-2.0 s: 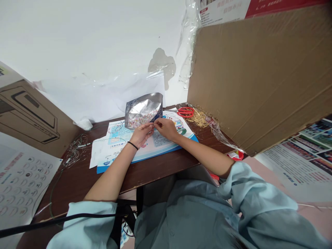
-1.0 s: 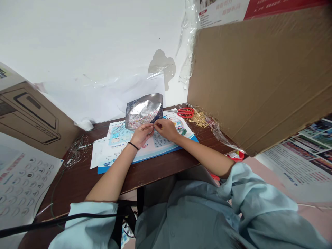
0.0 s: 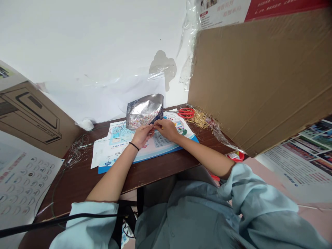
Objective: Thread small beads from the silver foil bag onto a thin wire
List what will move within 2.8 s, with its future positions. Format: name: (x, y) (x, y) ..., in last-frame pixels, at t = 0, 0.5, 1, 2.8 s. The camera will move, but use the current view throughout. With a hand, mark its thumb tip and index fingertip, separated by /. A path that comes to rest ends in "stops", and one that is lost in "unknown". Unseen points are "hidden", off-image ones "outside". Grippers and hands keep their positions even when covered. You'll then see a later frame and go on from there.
left hand: (154, 124)/(153, 127) (155, 125)/(154, 128) (155, 124)/(155, 128) (115, 120)/(119, 122)
right hand: (155, 126)/(154, 127) (155, 127)/(153, 127) (154, 126)/(153, 126) (164, 129)/(165, 130)

